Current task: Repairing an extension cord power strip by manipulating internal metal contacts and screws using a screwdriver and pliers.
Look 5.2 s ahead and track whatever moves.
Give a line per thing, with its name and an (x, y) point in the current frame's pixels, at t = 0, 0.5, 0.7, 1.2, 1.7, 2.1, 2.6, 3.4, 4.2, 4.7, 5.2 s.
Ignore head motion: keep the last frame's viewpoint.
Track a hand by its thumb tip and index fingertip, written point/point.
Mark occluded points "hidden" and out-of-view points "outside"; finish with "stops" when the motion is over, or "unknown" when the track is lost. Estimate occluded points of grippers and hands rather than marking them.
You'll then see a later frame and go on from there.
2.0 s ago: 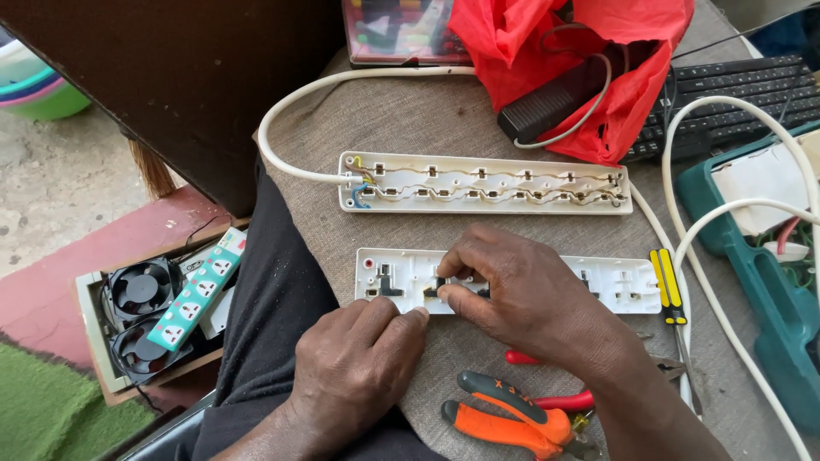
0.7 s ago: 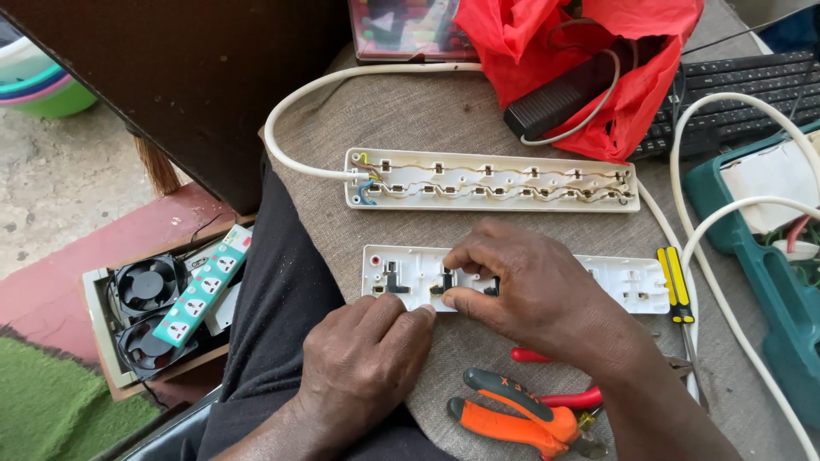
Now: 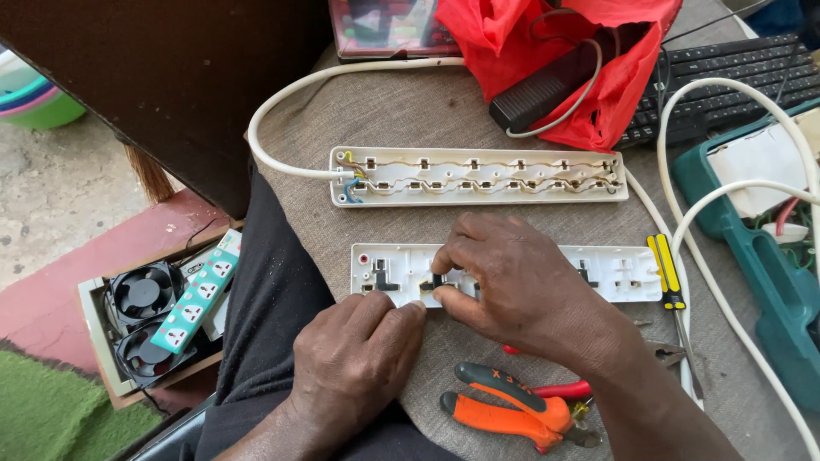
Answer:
left hand: (416, 304)/(409, 322) (421, 307)/(409, 329) (420, 309)/(405, 335) (432, 307)/(421, 298) (436, 307)/(431, 290) (418, 317)/(431, 295) (420, 318)/(438, 282) (422, 310)/(428, 298) (427, 304)/(422, 308) (427, 300)/(419, 306) (420, 301)/(418, 306)
right hand: (440, 293)/(441, 273) (441, 298)/(440, 281) (440, 293)/(438, 278) (479, 277)/(472, 258) (457, 317)/(457, 290) (457, 311)/(471, 283) (457, 308)/(470, 281) (449, 309)/(436, 267) (447, 306)/(439, 297) (438, 307)/(435, 265) (441, 292)/(433, 279)

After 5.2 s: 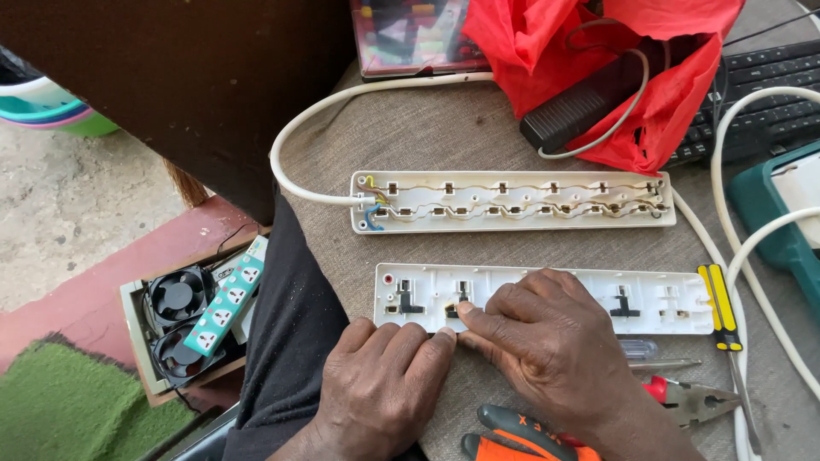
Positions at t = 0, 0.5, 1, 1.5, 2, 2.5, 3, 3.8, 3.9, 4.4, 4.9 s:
left hand: (441, 340)/(440, 343) (445, 340)/(444, 335) (450, 329)/(445, 334) (448, 329)/(444, 330) (448, 339)/(447, 335) (465, 338)/(470, 338) (460, 336)/(471, 336) (467, 334)/(469, 333) (468, 332)/(470, 332) (468, 331)/(470, 325) (467, 327)/(469, 324)
right hand: (464, 327)/(455, 315) (460, 322)/(455, 321) (466, 329)/(461, 325) (465, 331)/(460, 319) (557, 293)/(547, 265) (520, 337)/(517, 303) (522, 326)/(520, 325) (517, 333)/(515, 291) (527, 317)/(518, 294) stops

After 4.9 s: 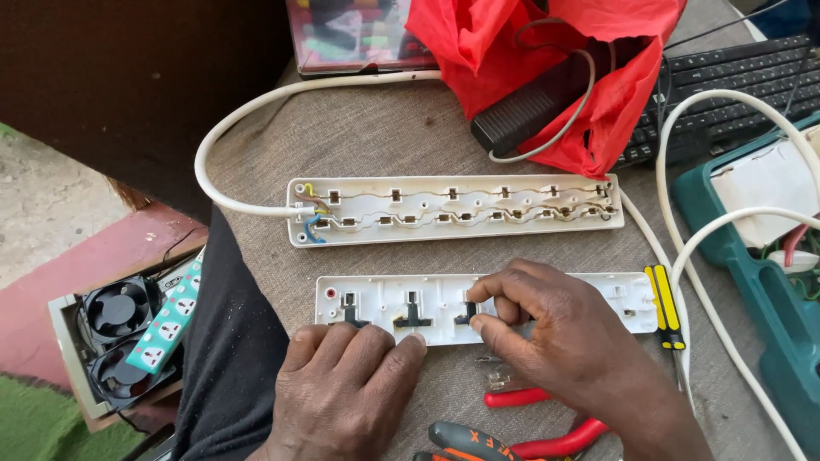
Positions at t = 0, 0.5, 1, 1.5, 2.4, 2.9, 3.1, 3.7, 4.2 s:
white power strip cover: (486, 309) (478, 298) (485, 301) (475, 296) (471, 308) (477, 310) stops
clear bluish tester screwdriver: (492, 359) (492, 359) (563, 374) (596, 303) (567, 273) (566, 271) (553, 269) (534, 254) (538, 253)
left hand: (412, 344)/(416, 341) (405, 343)/(413, 336) (464, 353)/(465, 314) (433, 361)/(456, 322) (436, 354)/(457, 322) (438, 352)/(461, 325) (439, 354)/(460, 324) (441, 353)/(456, 332) (438, 363)/(456, 335)
right hand: (477, 323)/(473, 306) (549, 335)/(535, 321) (543, 368)/(531, 350) (565, 322)/(560, 280) (565, 278)/(580, 249) (550, 261)/(547, 248) (541, 258)/(537, 240) (534, 232)/(532, 228) (533, 222)/(531, 222)

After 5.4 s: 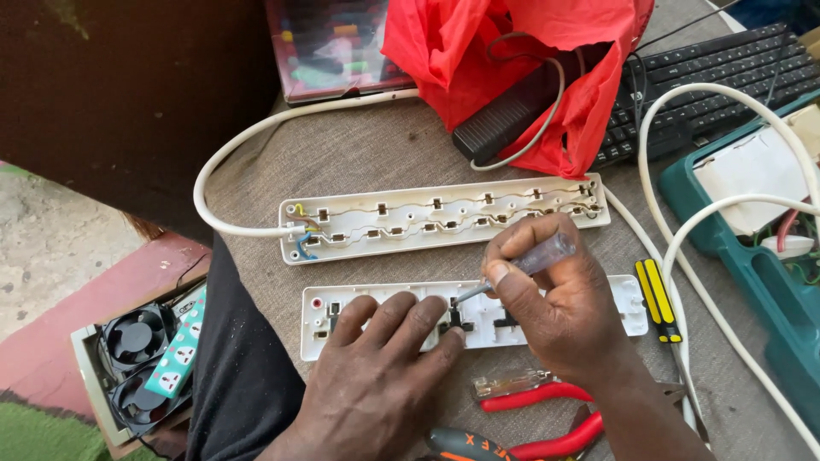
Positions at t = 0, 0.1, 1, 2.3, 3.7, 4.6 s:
clear bluish tester screwdriver: (514, 271) (513, 273) (517, 285) (508, 272) (510, 257) (500, 260)
right hand: (492, 268)/(512, 254) (494, 273)/(510, 259) (503, 290)/(513, 273) (505, 263)/(503, 262) (505, 227)/(502, 239) (481, 238)/(487, 241)

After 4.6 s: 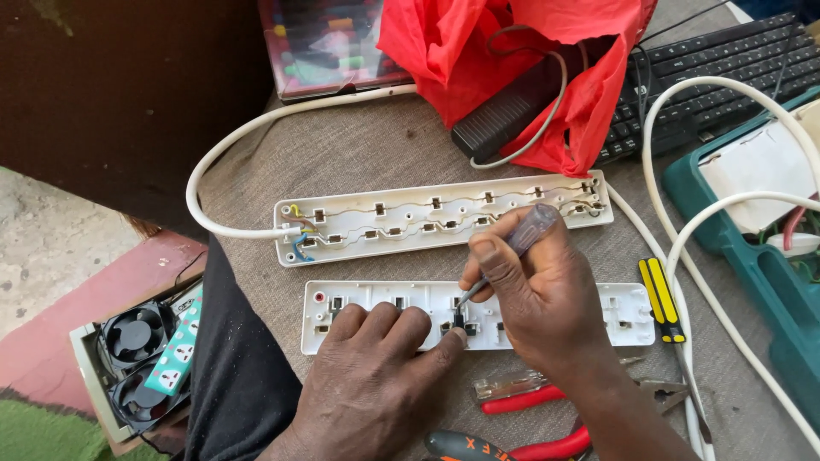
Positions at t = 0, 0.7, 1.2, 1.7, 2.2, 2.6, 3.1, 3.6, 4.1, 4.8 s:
clear bluish tester screwdriver: (504, 259) (510, 259) (527, 274) (528, 279) (519, 259) (519, 261) (514, 266) (511, 262) (507, 268) (507, 269)
left hand: (439, 370)/(453, 340) (445, 385)/(454, 342) (447, 382)/(451, 355) (441, 369)/(455, 348) (440, 368)/(457, 344) (440, 370)/(453, 345) (440, 369)/(454, 345) (451, 354)/(459, 345) (434, 343)/(467, 327) (451, 333)/(441, 345)
right hand: (484, 237)/(490, 239) (497, 234)/(493, 245) (522, 244)/(517, 256) (514, 259)/(502, 275) (508, 235)/(523, 184) (527, 229)/(520, 195) (516, 235)/(509, 200) (498, 225)/(508, 195) (483, 227)/(499, 196) (495, 223)/(504, 205)

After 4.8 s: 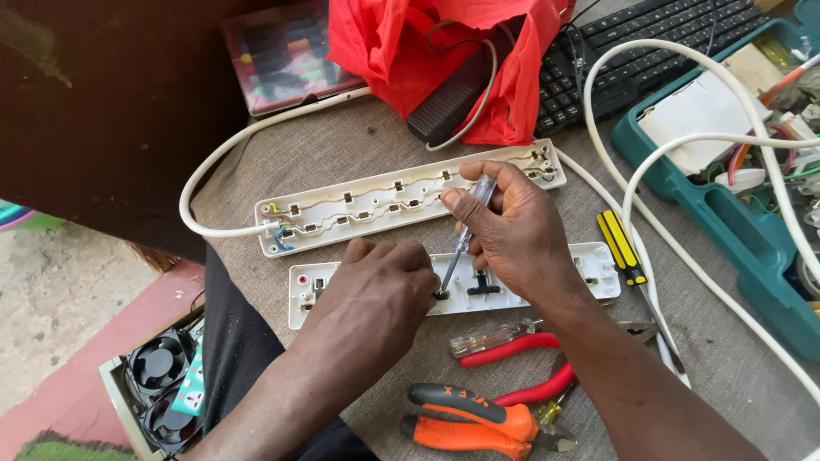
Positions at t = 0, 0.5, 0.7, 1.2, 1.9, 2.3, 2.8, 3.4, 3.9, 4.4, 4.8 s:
clear bluish tester screwdriver: (468, 233) (469, 233) (470, 235) (471, 235) (475, 242) (508, 217) (486, 221) (476, 226) (472, 222) (465, 229) (462, 225)
left hand: (425, 298)/(418, 310) (433, 296)/(422, 299) (430, 299)/(421, 281) (430, 298)/(416, 294) (427, 301)/(418, 289) (424, 299)/(419, 286) (429, 305)/(420, 288) (429, 303)/(414, 299) (431, 308)/(424, 289) (430, 313)/(426, 276) (429, 307)/(415, 290)
right hand: (448, 192)/(459, 178) (452, 191)/(459, 180) (461, 193)/(463, 175) (464, 193)/(467, 180) (478, 194)/(475, 181) (528, 168)/(528, 159) (495, 180)/(500, 167) (482, 187)/(489, 168) (473, 184)/(481, 164) (460, 191)/(471, 168) (464, 179)/(462, 169)

